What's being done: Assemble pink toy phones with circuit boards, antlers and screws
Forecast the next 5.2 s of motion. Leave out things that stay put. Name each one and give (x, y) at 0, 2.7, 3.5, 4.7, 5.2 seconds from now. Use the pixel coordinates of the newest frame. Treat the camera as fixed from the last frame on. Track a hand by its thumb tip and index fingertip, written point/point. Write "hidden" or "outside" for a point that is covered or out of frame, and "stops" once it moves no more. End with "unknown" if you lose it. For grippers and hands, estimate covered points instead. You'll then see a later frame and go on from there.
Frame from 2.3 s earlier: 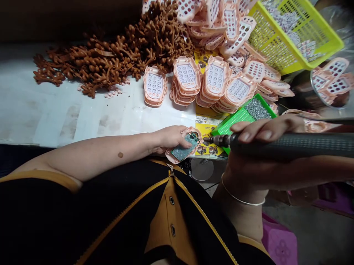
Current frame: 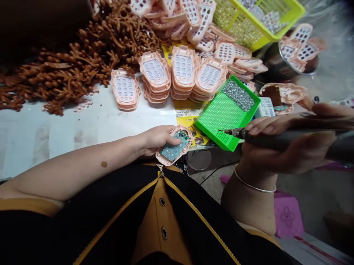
pink phone back shell with circuit board: (174, 145) (182, 135) (182, 136) (117, 128) (80, 127)
grey electric screwdriver: (301, 141) (278, 159) (263, 121) hidden (229, 169)
left hand: (184, 144)/(187, 139) (188, 135)/(191, 127) (190, 135)/(192, 126) (118, 123)/(127, 113) (79, 119)/(91, 112)
right hand: (318, 132)/(268, 126) (335, 158)/(253, 132) (246, 117)/(233, 105) unknown

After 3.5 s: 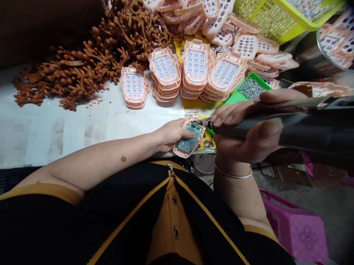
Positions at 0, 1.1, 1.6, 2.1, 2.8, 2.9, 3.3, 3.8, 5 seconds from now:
pink phone back shell with circuit board: (189, 138) (122, 125) (88, 123) (80, 120) (94, 128) (98, 130) (100, 131) (97, 132) (109, 138)
brown plastic antler piece: hidden hidden hidden (138, 61) (120, 112) (124, 113) (121, 108) (128, 124) (122, 112)
left hand: (197, 137)/(200, 127) (123, 120)/(133, 111) (87, 115)/(99, 108) (80, 114)/(93, 107) (95, 125)/(108, 113) (98, 128)/(111, 115) (100, 125)/(111, 117) (98, 128)/(111, 118) (113, 134)/(123, 125)

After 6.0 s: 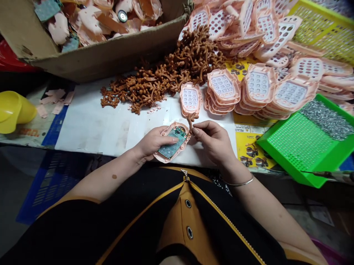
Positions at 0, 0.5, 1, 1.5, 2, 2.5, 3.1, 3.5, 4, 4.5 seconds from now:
pink phone back shell with circuit board: (173, 143) (172, 146) (172, 149) (173, 150) (173, 150) (173, 150) (169, 143) (156, 126) (176, 121) (192, 131)
brown plastic antler piece: (191, 123) (192, 128) (189, 132) (189, 133) (189, 134) (186, 135) (182, 127) (161, 105) (184, 98) (204, 107)
pink phone front shell with keypad: (190, 98) (190, 98) (190, 98) (190, 98) (190, 98) (190, 98) (190, 98) (191, 99) (193, 128) (200, 145)
left hand: (182, 141)/(184, 135) (181, 146)/(182, 140) (181, 150)/(183, 144) (182, 151)/(184, 144) (182, 150)/(184, 144) (182, 152)/(184, 144) (176, 141)/(180, 138) (161, 120)/(166, 117) (181, 114)/(186, 112) (199, 123)/(204, 123)
right hand: (192, 130)/(194, 130) (193, 136)/(194, 133) (185, 134)/(187, 127) (185, 133)/(185, 129) (188, 133)/(186, 128) (183, 131)/(183, 130) (189, 129)/(189, 131) (189, 117)/(190, 117) (196, 145)/(189, 142) (212, 142)/(191, 127)

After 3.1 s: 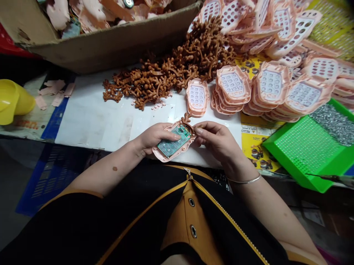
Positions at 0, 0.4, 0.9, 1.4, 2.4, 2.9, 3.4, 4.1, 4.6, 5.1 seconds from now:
pink phone back shell with circuit board: (174, 141) (162, 124) (183, 119) (199, 130) (192, 114) (206, 120) (217, 123) (216, 131) (226, 136) (234, 137)
brown plastic antler piece: (188, 125) (168, 101) (192, 94) (214, 105) (196, 84) (228, 95) (236, 105) (218, 115) (225, 122) (235, 124)
pink phone front shell with keypad: (197, 96) (197, 96) (200, 127) (209, 145) (221, 132) (213, 127) (218, 126) (222, 127) (231, 133) (239, 132)
left hand: (182, 140)/(186, 136) (167, 117)/(171, 114) (188, 112)/(194, 110) (208, 123)/(212, 122) (192, 101)/(201, 99) (229, 122)/(213, 100) (236, 137)/(220, 104) (231, 135)/(223, 122) (243, 142)/(235, 126) (256, 137)/(243, 124)
right hand: (197, 128)/(195, 130) (195, 115)/(195, 115) (202, 145)/(195, 141) (221, 142)/(198, 126) (231, 136)/(215, 119) (209, 141)/(211, 114) (208, 141)/(210, 114) (223, 143)/(209, 133) (241, 142)/(222, 130) (235, 145)/(231, 129)

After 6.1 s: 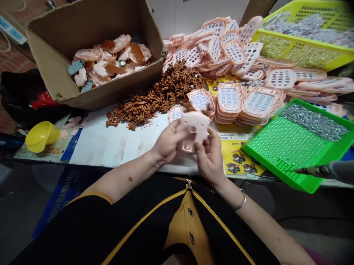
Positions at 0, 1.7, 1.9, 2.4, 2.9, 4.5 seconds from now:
pink phone back shell with circuit board: (194, 131) (247, 167) (244, 165) (246, 165) (241, 171) (240, 169)
grey electric screwdriver: (336, 171) hidden outside outside outside hidden
brown plastic antler piece: (197, 110) (259, 144) (252, 143) (254, 143) (249, 148) (250, 149)
left hand: (195, 127)/(195, 121) (259, 169)/(259, 164) (254, 169)/(255, 163) (256, 170)/(256, 163) (254, 172)/(251, 168) (252, 173)/(250, 169)

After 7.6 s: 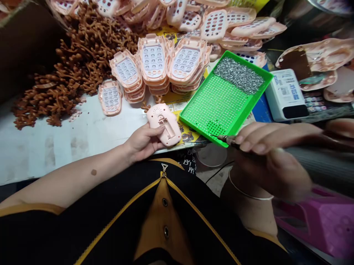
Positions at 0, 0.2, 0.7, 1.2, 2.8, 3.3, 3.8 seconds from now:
pink phone back shell with circuit board: (164, 125) (164, 126) (165, 126) (165, 126) (166, 125) (165, 127) (151, 153)
grey electric screwdriver: (307, 160) (277, 164) (257, 154) (313, 154) (231, 160) hidden hidden
brown plastic antler piece: (153, 104) (152, 105) (155, 104) (156, 104) (157, 104) (157, 104) (162, 154)
left hand: (167, 128)/(169, 120) (168, 128)/(170, 121) (169, 129)/(171, 121) (169, 129)/(170, 120) (172, 130)/(172, 119) (170, 127)/(171, 121) (154, 166)/(159, 147)
right hand: (272, 152)/(258, 162) (228, 156)/(226, 163) (184, 148)/(195, 141) (255, 143)/(250, 145) (164, 156)/(170, 152) unknown

